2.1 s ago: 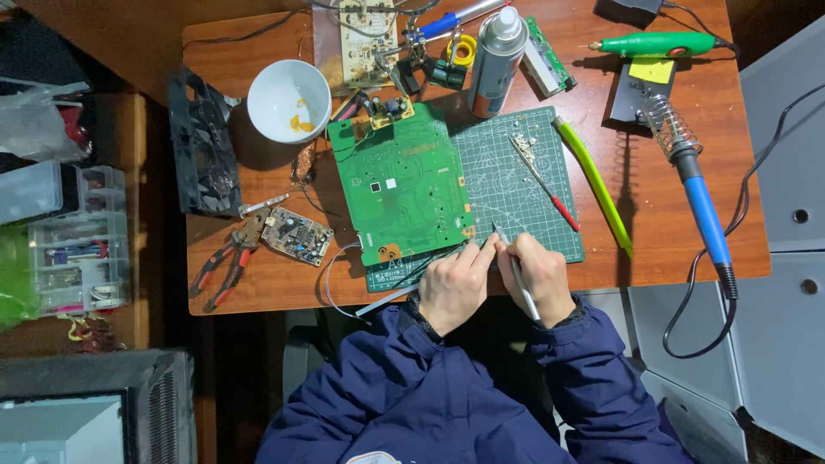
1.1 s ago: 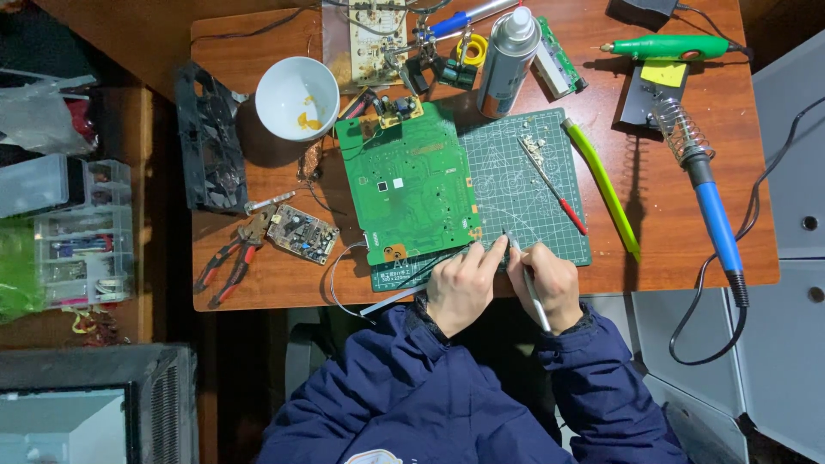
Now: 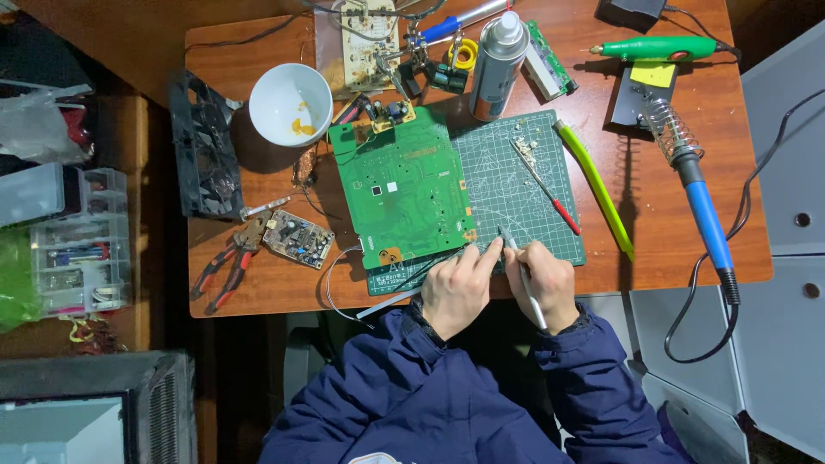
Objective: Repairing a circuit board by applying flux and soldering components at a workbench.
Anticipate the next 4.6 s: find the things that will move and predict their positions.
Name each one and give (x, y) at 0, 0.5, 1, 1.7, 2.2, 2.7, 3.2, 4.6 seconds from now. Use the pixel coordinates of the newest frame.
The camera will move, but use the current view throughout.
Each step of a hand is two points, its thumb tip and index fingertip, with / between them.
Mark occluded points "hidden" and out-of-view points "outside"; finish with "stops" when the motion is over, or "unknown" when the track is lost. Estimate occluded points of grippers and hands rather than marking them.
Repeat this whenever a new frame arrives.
silver craft knife: (523, 277) (525, 276) (519, 271) (540, 272) (528, 278) (526, 281) (525, 282) (519, 277)
right hand: (509, 251)/(522, 270) (511, 248)/(518, 255) (512, 250)/(511, 251) (524, 246)/(526, 246) (514, 253)/(522, 255) (509, 256)/(518, 263) stops

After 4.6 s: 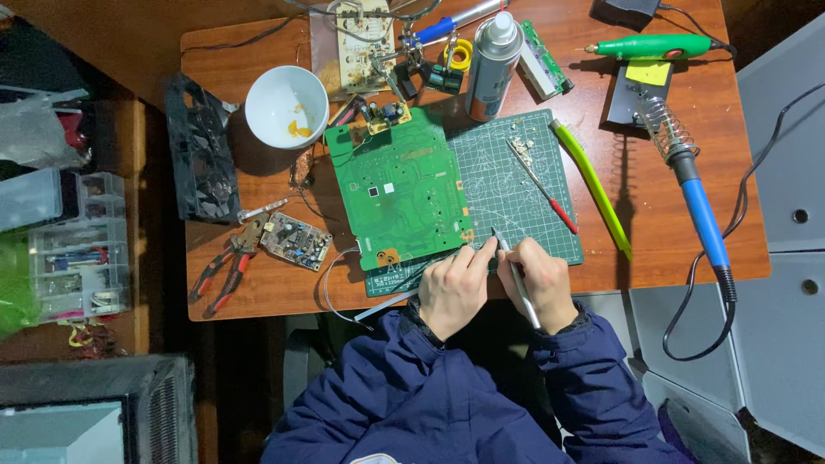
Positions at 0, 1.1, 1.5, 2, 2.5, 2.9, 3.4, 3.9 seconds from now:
silver craft knife: (517, 277) (523, 284) (528, 286) (533, 286) stops
right hand: (503, 253)/(512, 266) (509, 253)/(519, 269) (515, 254)/(524, 270) (520, 254)/(530, 272) stops

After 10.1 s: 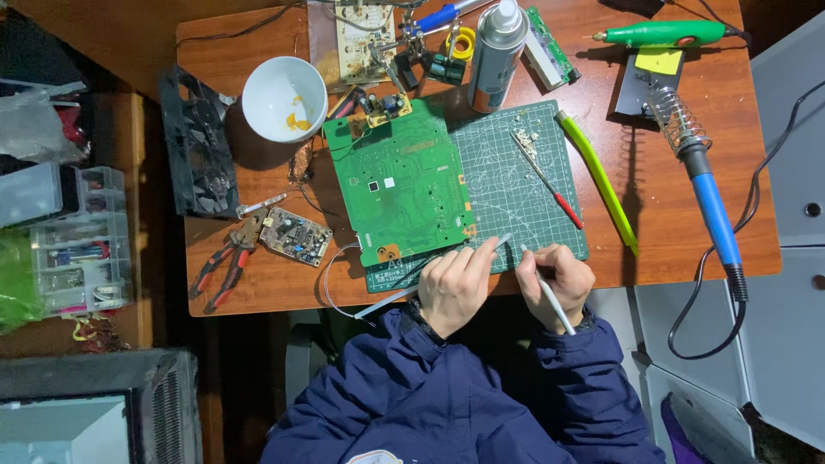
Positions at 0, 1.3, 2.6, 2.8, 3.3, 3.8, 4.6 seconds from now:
silver craft knife: (544, 285) (541, 285) (536, 268) (536, 267) (534, 270) (528, 268) (534, 282)
right hand: (529, 251)/(536, 268) (527, 253)/(536, 273) (524, 240)/(530, 255) (517, 240)/(525, 250) (518, 242)/(525, 249) (513, 243)/(515, 242) (516, 251)/(525, 266)

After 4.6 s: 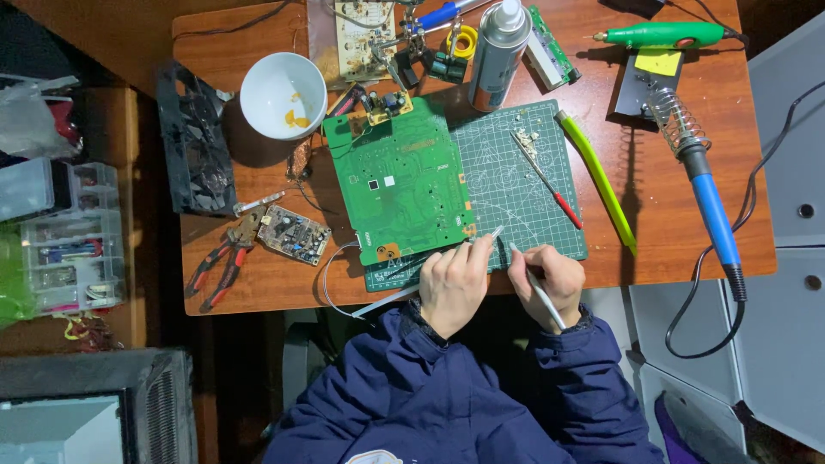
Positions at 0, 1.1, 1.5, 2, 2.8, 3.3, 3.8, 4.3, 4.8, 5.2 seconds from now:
silver craft knife: (534, 282) (525, 283) (525, 283) (523, 283) (519, 279) (517, 275) (522, 283) (521, 279) (522, 279) (523, 285)

